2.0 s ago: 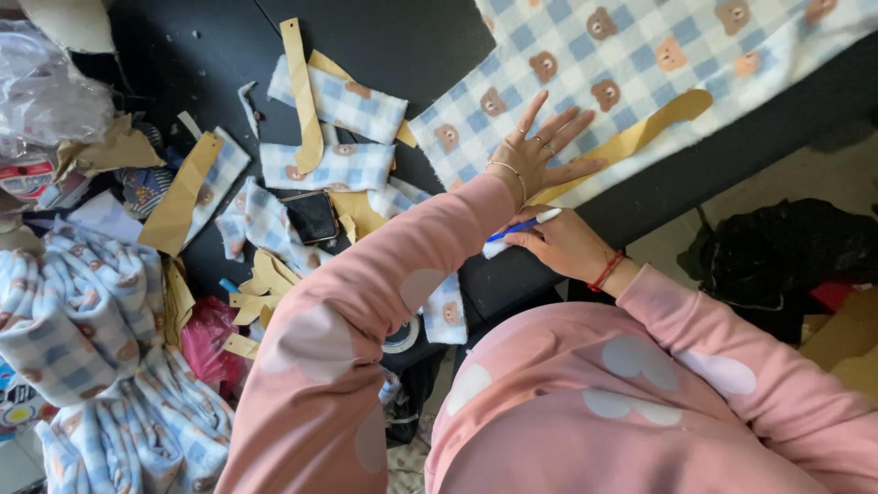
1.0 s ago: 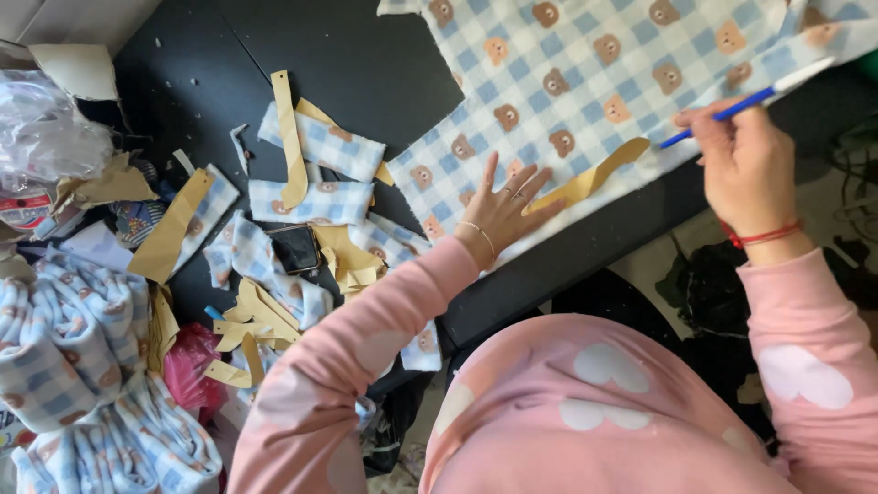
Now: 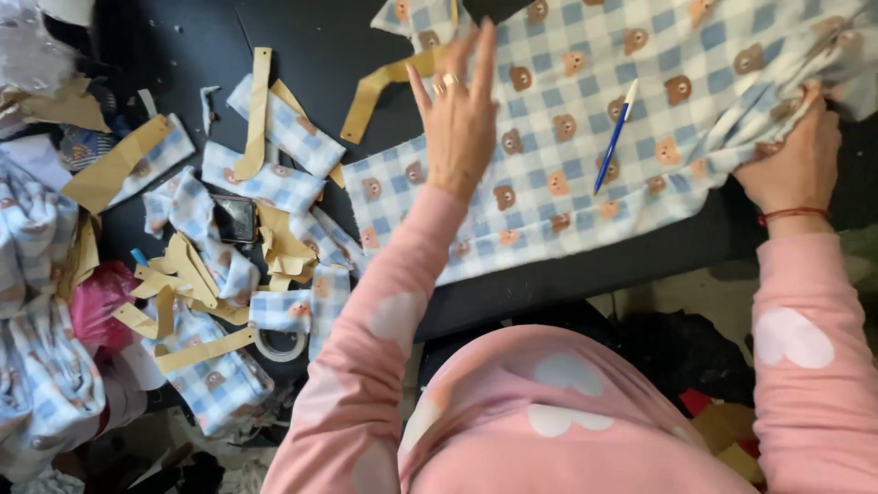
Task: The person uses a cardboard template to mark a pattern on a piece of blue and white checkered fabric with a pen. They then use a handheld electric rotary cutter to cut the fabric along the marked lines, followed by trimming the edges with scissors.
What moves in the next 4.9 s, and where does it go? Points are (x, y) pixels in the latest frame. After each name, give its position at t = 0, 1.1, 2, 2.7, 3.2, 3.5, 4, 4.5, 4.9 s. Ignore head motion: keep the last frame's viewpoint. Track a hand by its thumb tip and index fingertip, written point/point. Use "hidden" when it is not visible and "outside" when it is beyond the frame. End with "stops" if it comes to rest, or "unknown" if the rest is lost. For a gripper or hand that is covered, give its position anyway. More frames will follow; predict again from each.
long curved cardboard template: (401, 71) (337, 135) stops
green electric rotary cutter: hidden (660, 370) (643, 326) (648, 313) (659, 300) (663, 303) (659, 294) (660, 283) (691, 312)
large checkered bear-print fabric: (604, 130) (563, 176) stops
left hand: (491, 98)/(492, 30) (548, 283)/(567, 263) (561, 309)/(563, 261) stops
right hand: (723, 151)/(798, 99) (642, 373)/(632, 366) (616, 330)/(633, 317) (623, 325)/(638, 306) (633, 316)/(645, 289) (638, 318)/(648, 290) (635, 313)/(643, 282) (639, 304)/(643, 266) (678, 338)/(676, 296)

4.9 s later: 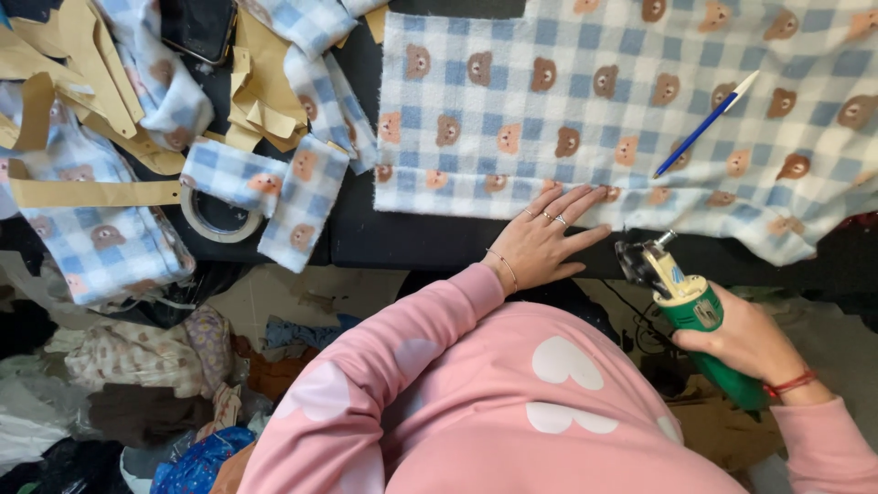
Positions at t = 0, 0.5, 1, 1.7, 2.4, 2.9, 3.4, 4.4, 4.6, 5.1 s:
green electric rotary cutter: (693, 312) (762, 258) (741, 260) (727, 256) (740, 263) (736, 265) (730, 262) (720, 259) stops
left hand: (581, 270)/(610, 226) (670, 362)/(678, 253) (657, 365)/(641, 274) (653, 359)/(635, 271) (658, 356)/(639, 266) (650, 358)/(635, 273) stops
right hand: (676, 334)/(685, 291) (700, 282)/(732, 214) outside outside outside outside outside outside outside outside

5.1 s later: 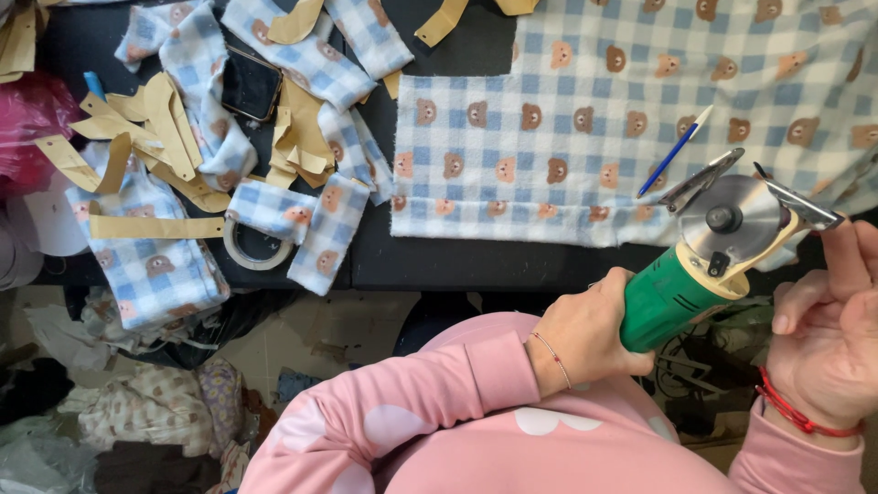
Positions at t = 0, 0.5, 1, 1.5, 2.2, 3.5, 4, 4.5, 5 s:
green electric rotary cutter: (701, 268) (698, 265) (697, 262) (699, 263) (711, 277) (668, 319) (675, 297) (686, 281) (691, 257)
left hand: (651, 360)/(626, 285) (648, 359)/(622, 286) (648, 356)/(625, 282) (649, 355)/(625, 282) (650, 365)/(637, 277) (586, 274)/(607, 243) (588, 276)/(608, 242) (587, 273)/(607, 240) (586, 268)/(608, 237)
right hand: (871, 300)/(849, 236) (851, 284)/(824, 225) (847, 284)/(837, 222) (846, 285)/(835, 221) (641, 313)/(661, 256) (647, 334)/(657, 315) (657, 320)/(662, 292) (674, 310)/(677, 267) (681, 287)/(682, 237)

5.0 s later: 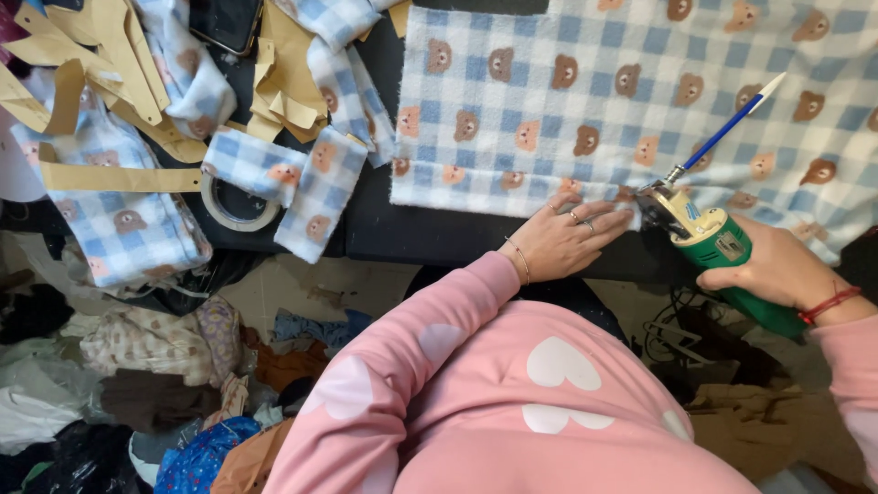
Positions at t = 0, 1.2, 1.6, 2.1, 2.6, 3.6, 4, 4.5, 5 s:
green electric rotary cutter: (716, 248) (717, 206) (705, 192) (686, 181) (661, 175) (602, 164) (566, 158) (523, 157) (508, 158)
left hand: (597, 252)/(627, 221) (598, 248)/(626, 220) (599, 246)/(626, 218) (597, 246)/(626, 219) (595, 246)/(625, 218) (588, 247)/(617, 219) (579, 244)/(608, 217) (574, 247)/(601, 221) (462, 239)/(466, 228)
right hand: (699, 281)/(710, 224) (722, 251)/(710, 185) (708, 230)/(693, 170) (695, 218)/(681, 159) (669, 213)/(643, 146) (610, 203)/(592, 149) (581, 200)/(562, 149) (534, 198)/(524, 150) (516, 199)/(493, 138)

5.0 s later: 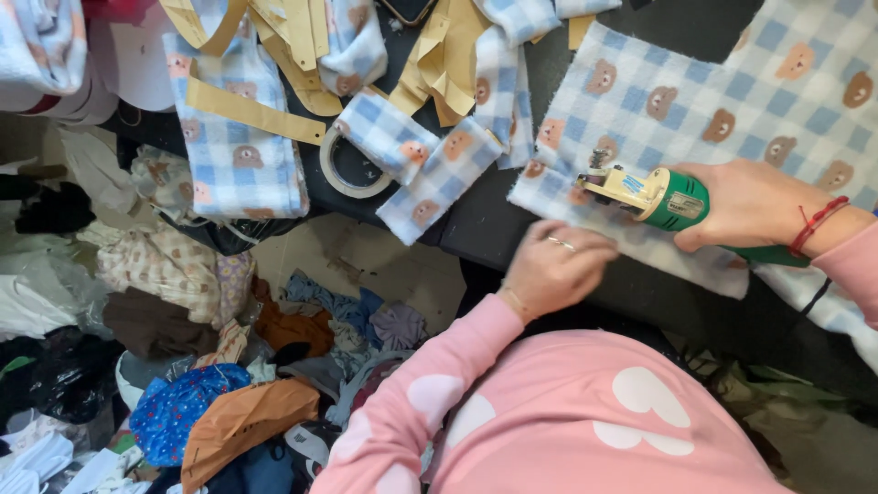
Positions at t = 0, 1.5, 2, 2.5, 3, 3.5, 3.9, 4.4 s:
green electric rotary cutter: (674, 202) (623, 178) (601, 173) (765, 244) (743, 384) (730, 357) (729, 354) (741, 343)
narrow checkered fabric strip: (631, 236) (624, 234) (623, 232) (616, 228) (613, 228) (604, 224) (598, 222) (595, 219)
left hand: (597, 265)/(609, 256) (559, 254)/(537, 198) (557, 258)/(537, 200) (530, 212)/(506, 182) (515, 217)/(504, 193) (651, 293)/(684, 269) stops
right hand: (675, 244)/(657, 177) (622, 221)/(613, 165) (606, 220)/(592, 147) (717, 302)/(729, 243) (725, 409)/(741, 368) (709, 375)/(725, 355) (708, 370)/(724, 348) (721, 367)/(737, 336)

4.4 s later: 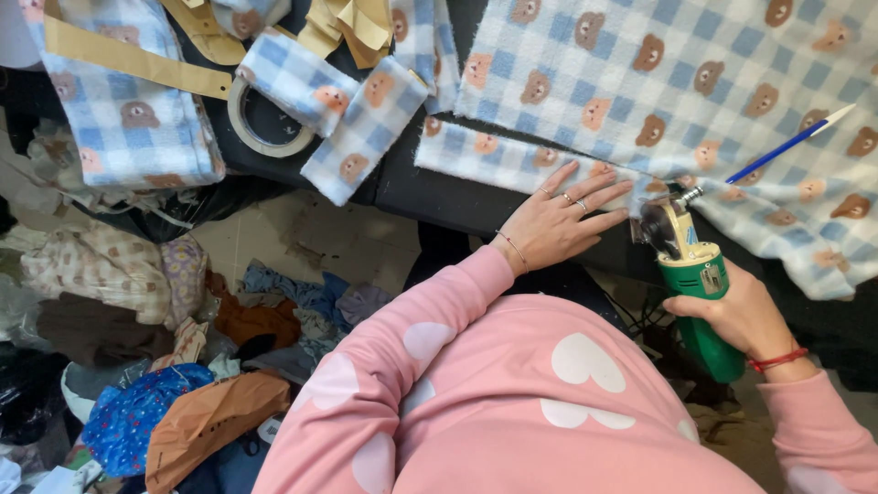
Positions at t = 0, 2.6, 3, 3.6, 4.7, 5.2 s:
green electric rotary cutter: (693, 280) (796, 187) stops
red-handled scissors: hidden hidden hidden (658, 285) (643, 293) (636, 286)
narrow checkered fabric strip: (538, 166) (551, 178) (551, 178) (543, 180) (531, 189) (524, 188)
left hand: (595, 239)/(627, 211) (632, 215)/(626, 213) (636, 216)/(629, 222) (634, 229)/(627, 237) (596, 246)/(592, 257) (596, 253)/(589, 265)

